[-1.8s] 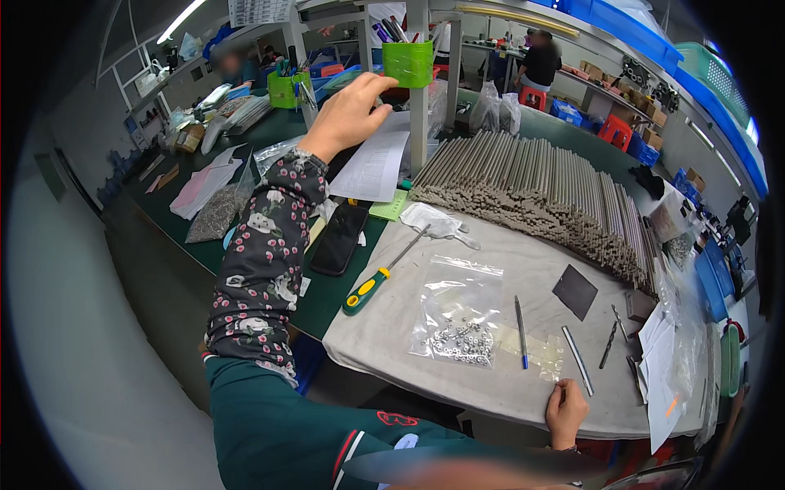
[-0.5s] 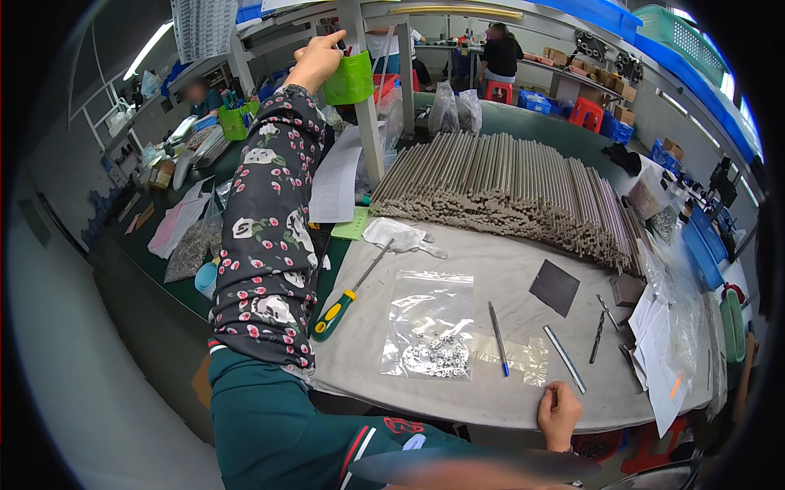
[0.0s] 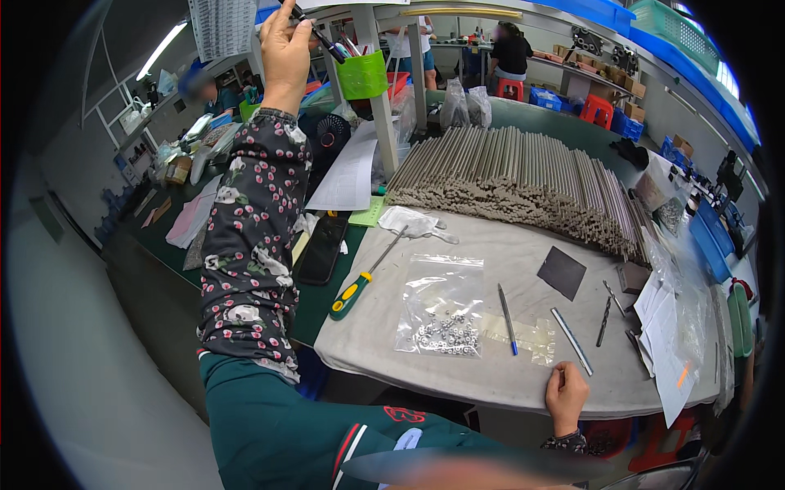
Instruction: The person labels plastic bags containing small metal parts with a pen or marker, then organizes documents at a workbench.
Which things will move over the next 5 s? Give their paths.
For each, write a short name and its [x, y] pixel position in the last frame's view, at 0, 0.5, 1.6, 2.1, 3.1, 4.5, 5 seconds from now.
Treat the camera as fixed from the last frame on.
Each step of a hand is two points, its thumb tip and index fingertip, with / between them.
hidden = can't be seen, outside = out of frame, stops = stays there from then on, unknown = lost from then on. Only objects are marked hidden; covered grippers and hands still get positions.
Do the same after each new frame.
black marker pen: [319, 36] [450, 303] [477, 430] [566, 401] [510, 319] [476, 295] [467, 300]
black marker cap: [298, 15] [446, 244] [440, 423] [397, 353] [443, 335] [434, 335] [431, 333]
left hand: [303, 24]/[292, 1] [446, 292]/[430, 206] [432, 436]/[421, 419] [389, 354]/[387, 377] [442, 344]/[436, 332] [432, 343]/[426, 331] [431, 341]/[425, 327]
right hand: [558, 372]/[559, 371] [508, 362]/[524, 335] [456, 422]/[457, 416] [578, 385]/[586, 370] [492, 311]/[496, 300] [447, 293]/[454, 294] [439, 298]/[447, 299]

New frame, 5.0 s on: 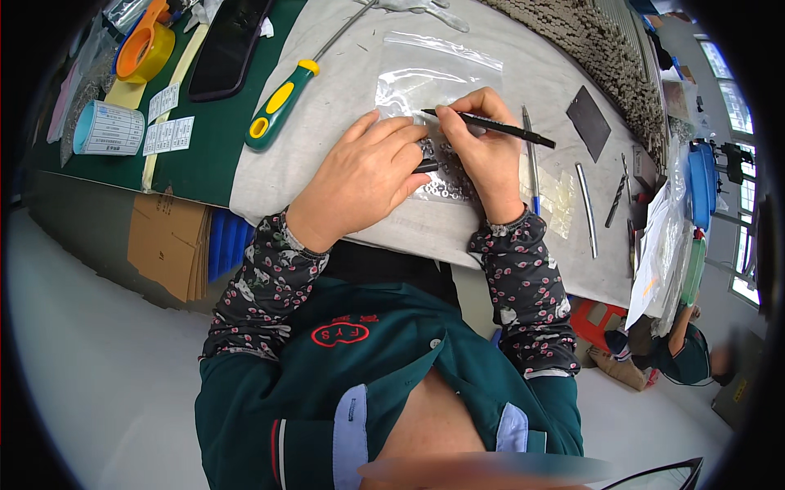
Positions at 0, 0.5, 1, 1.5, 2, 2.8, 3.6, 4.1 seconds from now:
black marker pen: [491, 125] [485, 119] [485, 119] [487, 120] [492, 121] [504, 121] stops
right hand: [442, 110]/[454, 113] [435, 109]/[447, 115] [436, 109]/[448, 116] [440, 110]/[452, 117] [444, 110]/[456, 118] [459, 107]/[467, 116] stops

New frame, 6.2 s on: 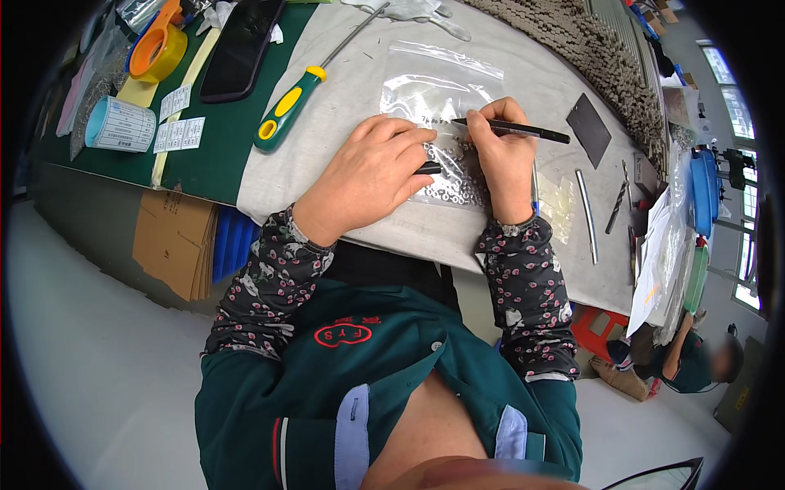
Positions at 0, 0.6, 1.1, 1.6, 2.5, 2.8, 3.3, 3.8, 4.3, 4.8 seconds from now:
black marker pen: [512, 127] [513, 128] [519, 128] [536, 151] [525, 130] [517, 130] [523, 131] [525, 131] [507, 136] [502, 135]
black marker cap: [428, 169] [428, 169] [427, 168] [419, 143] [431, 172] stops
left hand: [426, 180]/[417, 162] [426, 180]/[417, 163] [426, 180]/[416, 163] [423, 159]/[408, 139] [430, 185]/[423, 167] [428, 185]/[421, 167] [430, 186]/[420, 167] [431, 186]/[421, 168] [430, 185]/[426, 163] [428, 185]/[428, 161]
right hand: [469, 116]/[476, 125] [475, 116]/[482, 125] [480, 114]/[487, 123] [496, 123]/[499, 134] [487, 115]/[491, 125] [480, 116]/[486, 126] [487, 116]/[492, 126] [490, 116]/[495, 126] [463, 123]/[471, 130] [457, 124]/[468, 133]

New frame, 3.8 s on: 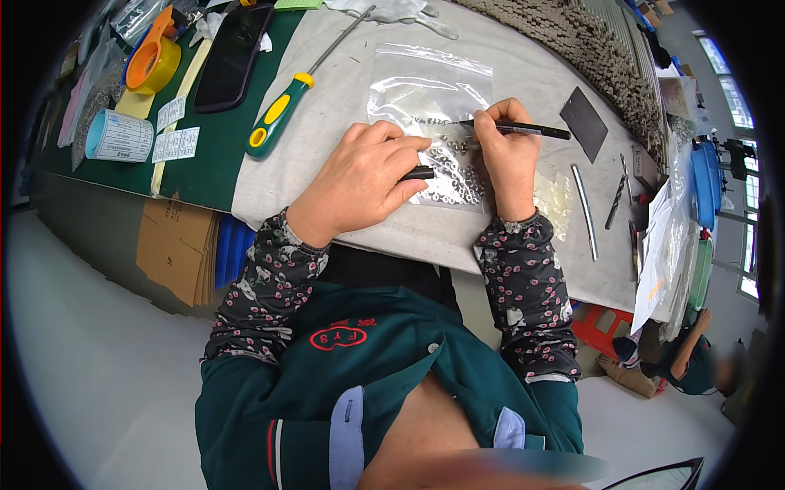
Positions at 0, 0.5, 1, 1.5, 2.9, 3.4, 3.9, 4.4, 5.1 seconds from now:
black marker pen: [515, 127] [495, 133] [491, 133] [492, 134] [499, 154] [492, 174] [364, 39] [371, 36] [368, 4]
black marker cap: [418, 173] [420, 173] [419, 173] [418, 173] [422, 160] [423, 169] [338, 83] [357, 77] [360, 61]
clear zip bag of small metal parts: [428, 120] [428, 120] [428, 120] [428, 120] [428, 120] [428, 120] [428, 120] [434, 117] [453, 132]
left hand: [419, 188]/[409, 169] [419, 186]/[414, 165] [417, 187]/[416, 162] [418, 187]/[416, 161] [424, 178]/[411, 154] [432, 181]/[417, 158] [348, 89]/[344, 79] [370, 79]/[357, 77] [409, 58]/[406, 54]
right hand: [479, 114]/[485, 124] [450, 122]/[459, 129] [445, 124]/[456, 132] [449, 124]/[459, 132] [458, 141]/[419, 115] [439, 155]/[393, 110] [526, 121]/[516, 97] [501, 127]/[508, 107] [538, 177]/[537, 128]

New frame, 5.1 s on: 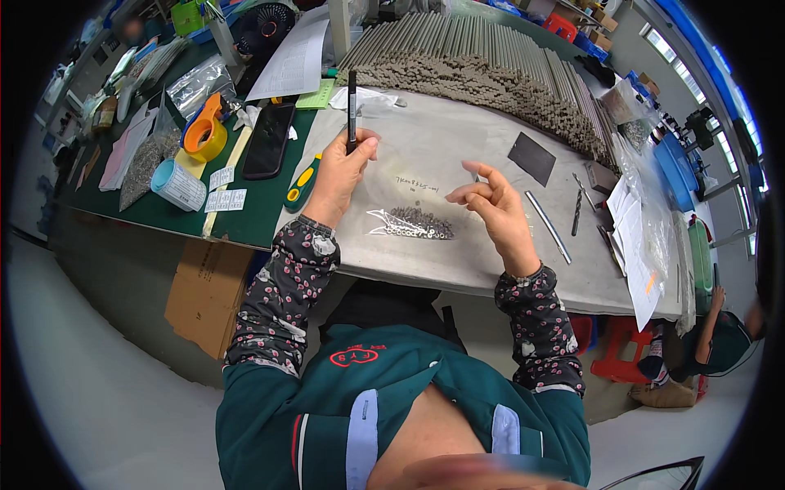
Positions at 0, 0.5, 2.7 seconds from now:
black marker pen: [352, 110] [408, 148] hidden
black marker cap: [352, 145] [364, 156] hidden
clear zip bag of small metal parts: [417, 185] [431, 185] [227, 86]
left hand: [377, 139]/[377, 138] [399, 155]/[389, 149] [185, 32]/[187, 41]
right hand: [471, 194]/[465, 165] [495, 169]/[496, 162] [478, 234]/[477, 235]

